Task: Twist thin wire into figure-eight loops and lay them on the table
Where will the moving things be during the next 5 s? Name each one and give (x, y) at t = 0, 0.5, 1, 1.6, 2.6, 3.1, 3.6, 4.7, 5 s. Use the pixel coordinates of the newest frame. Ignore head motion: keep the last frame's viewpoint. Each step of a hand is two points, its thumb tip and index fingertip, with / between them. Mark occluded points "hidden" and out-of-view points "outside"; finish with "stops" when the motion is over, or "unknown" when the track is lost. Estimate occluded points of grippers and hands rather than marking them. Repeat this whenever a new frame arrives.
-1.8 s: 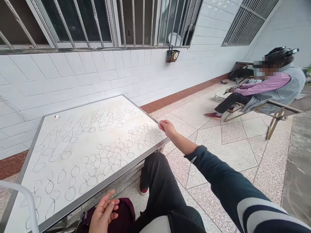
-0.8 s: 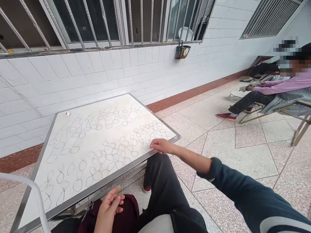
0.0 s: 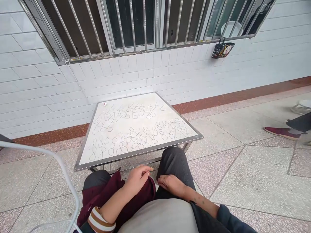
thin looped wire piece: (111, 127) (111, 127) (111, 127) (111, 127) (114, 126) (121, 150) (129, 153) (130, 161) (130, 160)
left hand: (148, 172)/(154, 170) (142, 163)/(145, 161) (136, 157)/(139, 155) (125, 157)/(128, 156) (120, 157)/(124, 155) (117, 151)/(120, 148) (124, 155)/(127, 151) (127, 158)/(131, 154) (127, 157)/(131, 156)
right hand: (160, 183)/(159, 186) (160, 188)/(159, 191) (159, 188)/(159, 192) (133, 140)/(134, 143) (115, 127)/(114, 128) (126, 150)/(125, 152) (133, 152)/(131, 154) (131, 157)/(133, 158) (130, 157)/(133, 159)

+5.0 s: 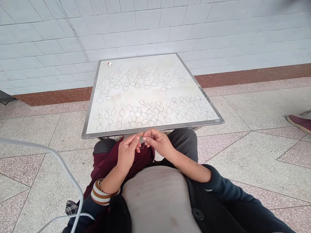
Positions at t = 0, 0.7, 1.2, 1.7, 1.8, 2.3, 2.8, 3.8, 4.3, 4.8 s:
thin looped wire piece: (142, 141) (138, 143) (137, 145) (137, 145) (137, 145) (137, 145) (137, 145) (139, 142) (140, 138) (143, 143)
left hand: (139, 137)/(143, 136) (135, 134)/(138, 132) (135, 135)/(139, 133) (135, 135)/(140, 135) (136, 136)/(140, 135) (136, 136)/(140, 135) (136, 135)/(139, 135) (135, 135)/(137, 132) (134, 135)/(137, 132) (142, 138)/(143, 134)
right hand: (143, 138)/(145, 139) (139, 145)/(140, 145) (142, 149)/(138, 148) (142, 149)/(138, 150) (142, 149)/(138, 151) (142, 149)/(140, 152) (141, 148)/(139, 152) (144, 143)/(141, 145) (145, 136)/(144, 135) (143, 138)/(144, 140)

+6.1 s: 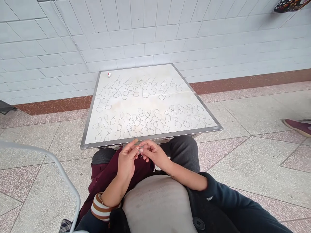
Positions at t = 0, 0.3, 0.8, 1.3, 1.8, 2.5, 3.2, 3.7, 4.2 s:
thin looped wire piece: (139, 152) (139, 152) (140, 156) (141, 156) stops
left hand: (139, 146)/(137, 140) (137, 146)/(134, 138) (142, 151)/(137, 137) (144, 154)/(138, 138) (144, 154)/(140, 139) (144, 152)/(138, 139) (142, 150)/(137, 138) (144, 151)/(138, 138) (144, 151)/(138, 138)
right hand: (140, 150)/(139, 146) (148, 142)/(142, 140) (148, 144)/(141, 135) (149, 149)/(142, 149) (148, 152)/(143, 154) (143, 147)/(141, 146) (144, 142)/(143, 146) (143, 142)/(140, 145) (143, 145)/(140, 144)

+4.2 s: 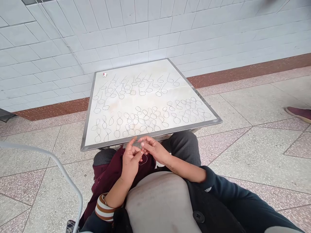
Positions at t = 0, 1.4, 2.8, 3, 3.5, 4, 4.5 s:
thin looped wire piece: (142, 156) (144, 156) (137, 151) stops
left hand: (143, 150)/(136, 138) (144, 151)/(139, 138) (135, 147)/(128, 136) (134, 147)/(127, 137) (135, 147)/(128, 136) (134, 146)/(127, 136) (135, 146)/(129, 138)
right hand: (141, 144)/(138, 143) (144, 141)/(144, 147) (143, 145)/(140, 151) (141, 148)/(138, 153) (140, 149)/(138, 154) (140, 148)/(139, 150) (141, 149)/(140, 151)

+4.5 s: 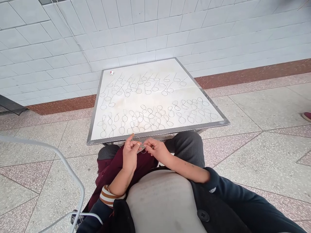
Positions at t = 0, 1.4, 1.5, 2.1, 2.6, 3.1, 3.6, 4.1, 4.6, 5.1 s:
thin looped wire piece: (141, 146) (143, 144) (143, 144) (143, 146) (143, 146) (144, 148) (146, 151) (147, 150) (147, 149) (146, 147)
left hand: (139, 142)/(134, 134) (138, 142)/(135, 134) (139, 142)/(135, 134) (140, 143)/(135, 134) (141, 144)/(136, 135) (142, 145)/(137, 135) (148, 148)/(142, 136) (149, 148)/(141, 135) (149, 149)/(144, 136) (149, 148)/(144, 137)
right hand: (145, 146)/(144, 148) (148, 145)/(146, 147) (148, 145)/(146, 147) (147, 146)/(145, 149) (148, 145)/(146, 148) (146, 142)/(145, 139) (146, 141)/(144, 141) (143, 142)/(139, 140) (144, 142)/(143, 145) (144, 142)/(144, 145)

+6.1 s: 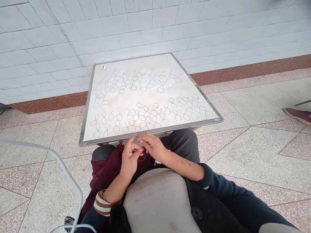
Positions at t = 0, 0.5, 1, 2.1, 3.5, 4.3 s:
thin looped wire piece: (141, 151) (140, 151) (136, 148) (141, 148) (134, 149) (137, 144)
left hand: (142, 148)/(137, 135) (141, 148)/(136, 136) (136, 145)/(129, 135) (144, 148)/(135, 133) (133, 144)/(125, 134) (134, 145)/(127, 135)
right hand: (141, 141)/(137, 142) (141, 142)/(136, 144) (137, 153)/(140, 148) (142, 144)/(138, 146) (135, 152)/(136, 148) (142, 145)/(136, 143)

